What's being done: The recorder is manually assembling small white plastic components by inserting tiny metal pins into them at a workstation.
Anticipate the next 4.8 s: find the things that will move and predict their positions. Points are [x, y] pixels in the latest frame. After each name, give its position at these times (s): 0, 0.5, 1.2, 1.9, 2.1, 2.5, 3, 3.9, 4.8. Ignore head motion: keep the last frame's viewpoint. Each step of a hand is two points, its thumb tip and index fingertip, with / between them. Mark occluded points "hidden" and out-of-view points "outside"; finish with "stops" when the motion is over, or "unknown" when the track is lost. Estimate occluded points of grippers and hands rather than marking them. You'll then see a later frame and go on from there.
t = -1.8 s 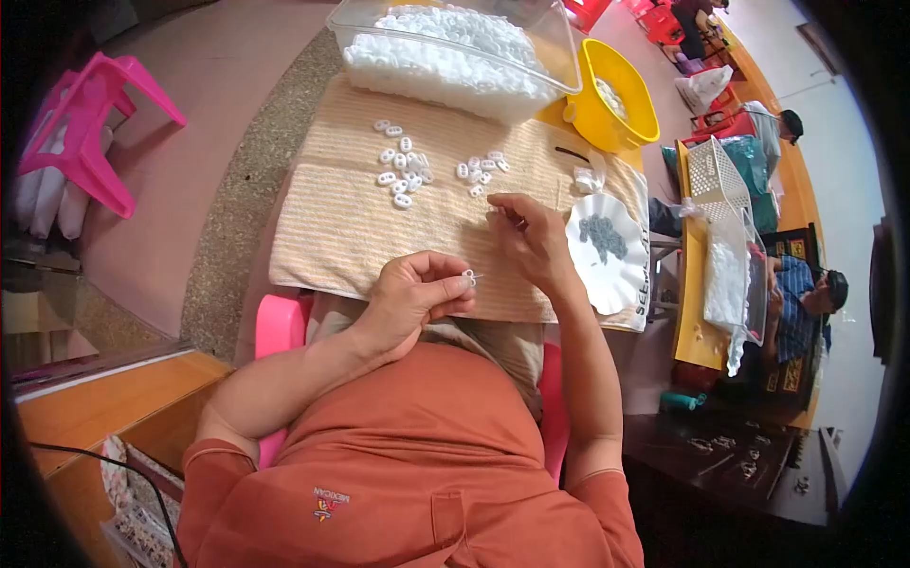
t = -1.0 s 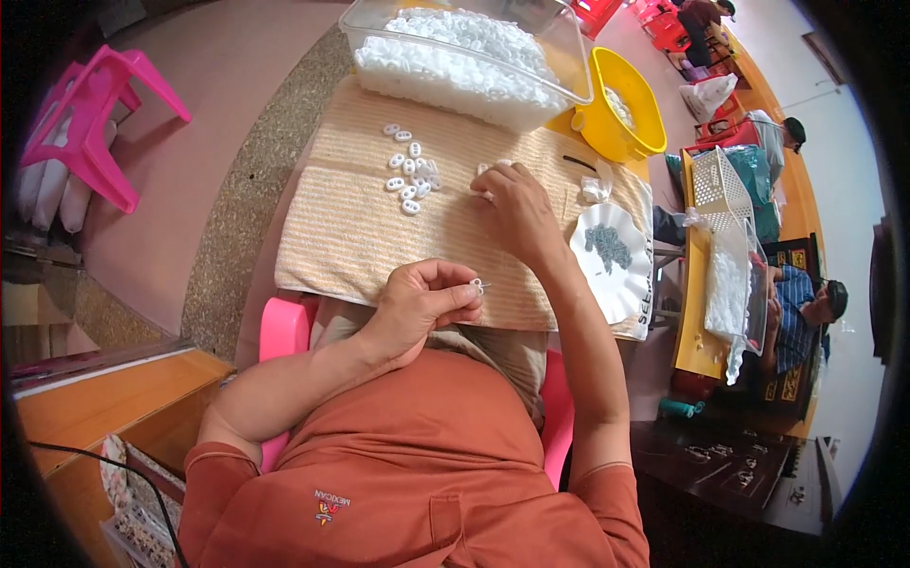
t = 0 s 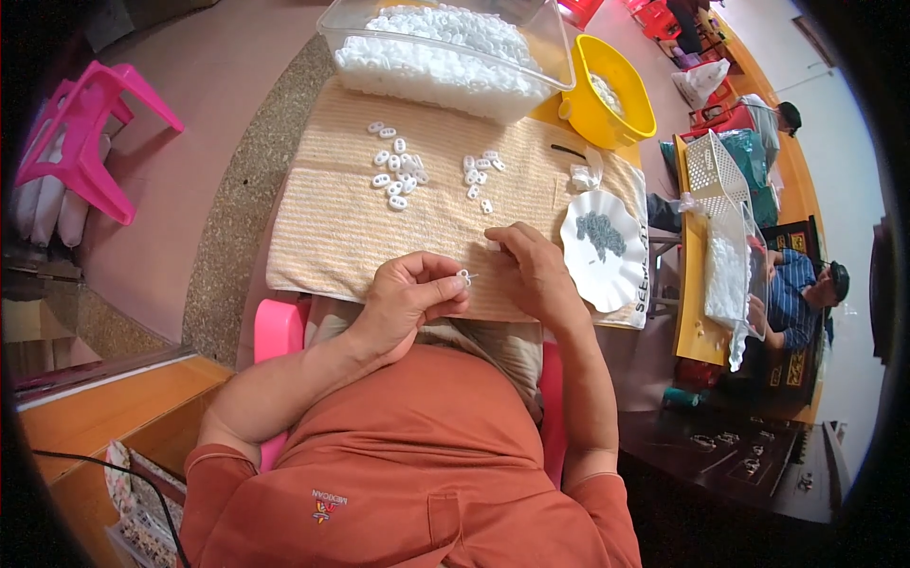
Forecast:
white oval two-hole plastic shell: hidden [492, 270] [485, 277] [488, 280] [486, 282] [485, 282] [478, 286] [479, 288] [477, 296]
left hand: [457, 280]/[458, 270] [455, 280]/[458, 269] [460, 284]/[460, 274] [460, 285]/[462, 277] [460, 285]/[462, 277] [460, 286]/[462, 278] [464, 288]/[466, 280] [462, 288]/[465, 281] [462, 297]/[463, 288]
right hand: [501, 255]/[495, 236] [493, 281]/[490, 256] [489, 291]/[482, 265] [490, 293]/[486, 266] [490, 295]/[483, 268] [488, 295]/[481, 270] [484, 298]/[475, 276] [483, 300]/[475, 276] [481, 311]/[475, 283]

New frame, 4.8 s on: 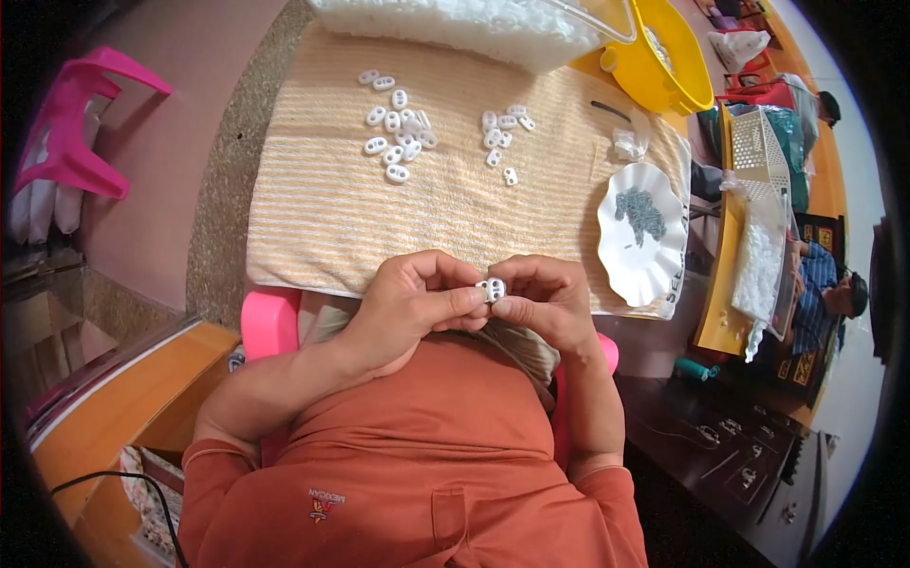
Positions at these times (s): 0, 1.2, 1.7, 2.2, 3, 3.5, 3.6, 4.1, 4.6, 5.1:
small white plastic insert: [483, 290] [486, 296] [487, 309] [489, 310] hidden hidden hidden hidden hidden hidden
white oval two-hole plastic shell: [495, 290] [495, 296] [493, 309] [492, 310] hidden hidden hidden hidden hidden hidden
white oval two-hole plastic shell: [368, 77] [368, 77] [368, 77] [368, 77] [368, 77] [368, 77] [368, 77] [420, 103] [474, 136] [471, 136]
left hand: [476, 293]/[478, 281] [479, 301]/[480, 287] [481, 315]/[471, 299] [483, 310]/[476, 298] [487, 306]/[488, 292] [488, 292]/[486, 287] [487, 292]/[485, 287] [488, 291]/[485, 286] [485, 289]/[482, 282] [480, 281]/[479, 274]
right hand: [498, 307]/[492, 272] [497, 315]/[492, 282] [493, 334]/[488, 291] [490, 334]/[486, 293] [742, 77]/[758, 73] [405, 89]/[409, 75] [388, 84]/[392, 66] [402, 89]/[403, 81] [500, 141]/[503, 127] [524, 202]/[523, 191]

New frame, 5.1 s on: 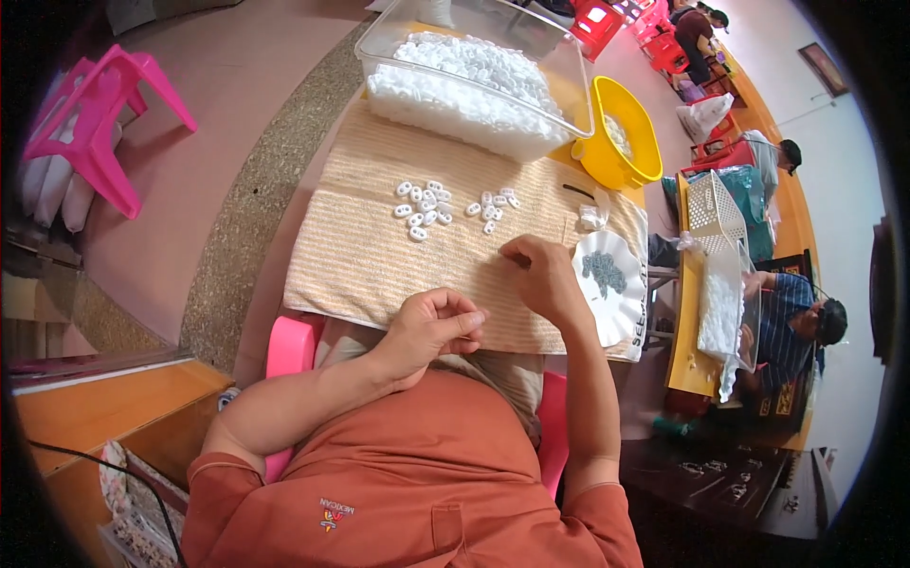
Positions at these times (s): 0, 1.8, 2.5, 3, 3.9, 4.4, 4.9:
right hand: [510, 262]/[509, 254] [601, 300]/[597, 298] [574, 307]/[576, 300] [496, 331]/[493, 325] [497, 335]/[492, 327] [496, 334]/[492, 329] [493, 333]/[489, 335]

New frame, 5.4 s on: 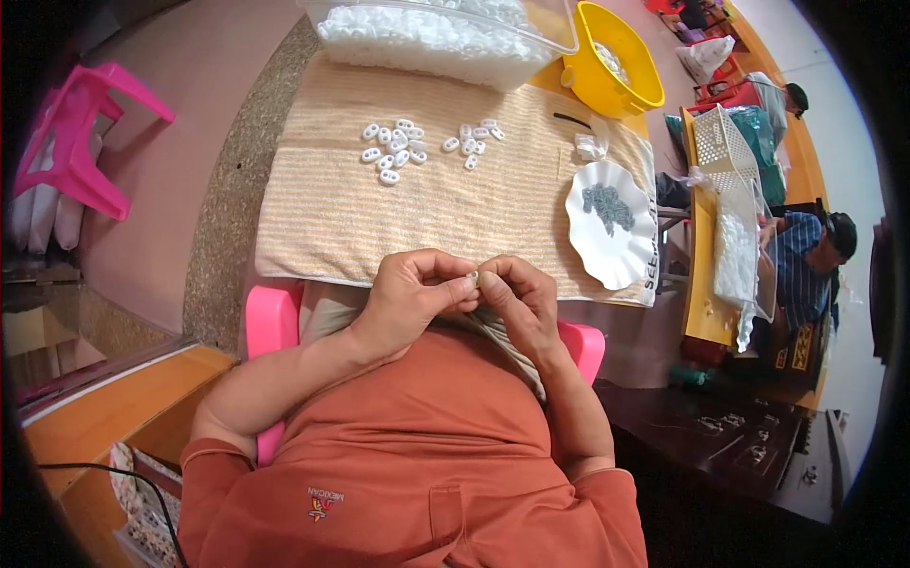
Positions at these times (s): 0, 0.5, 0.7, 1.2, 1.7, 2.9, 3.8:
small white plastic insert: [473, 278] [475, 281] [475, 281] [476, 281] [475, 278] [464, 261] [464, 261]
left hand: [469, 283]/[474, 271] [471, 285]/[478, 275] [475, 293]/[483, 282] [470, 284]/[476, 274] [468, 280]/[474, 270] [457, 265]/[462, 252] [456, 265]/[462, 252]
right hand: [486, 277]/[478, 284] [488, 279]/[483, 293] [489, 286]/[486, 295] [490, 285]/[480, 281] [489, 286]/[483, 272] [480, 155]/[486, 143] [504, 200]/[490, 182]

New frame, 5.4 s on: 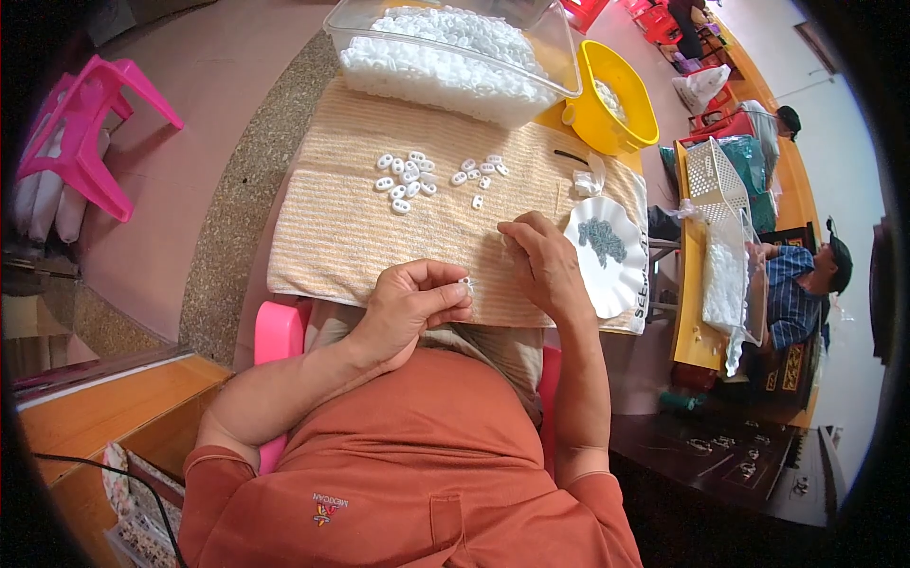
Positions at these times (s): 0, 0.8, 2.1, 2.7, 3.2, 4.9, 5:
white oval two-hole plastic shell: hidden [500, 240] [485, 283] [485, 283] [485, 286] [479, 293] [479, 293]
right hand: [518, 243]/[510, 230] [507, 253]/[501, 230] [492, 293]/[483, 271] [493, 295]/[482, 272] [492, 297]/[482, 275] [485, 304]/[475, 283] [485, 304]/[475, 283]

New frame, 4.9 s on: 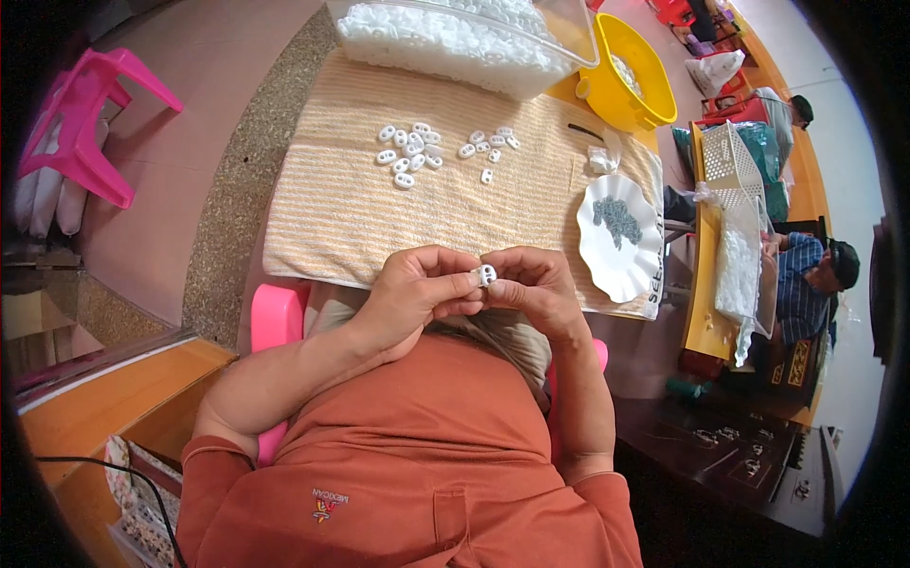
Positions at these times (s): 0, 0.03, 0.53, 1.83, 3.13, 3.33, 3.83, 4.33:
right hand: [494, 286]/[483, 263] [494, 286]/[483, 264] [492, 297]/[485, 273] stops

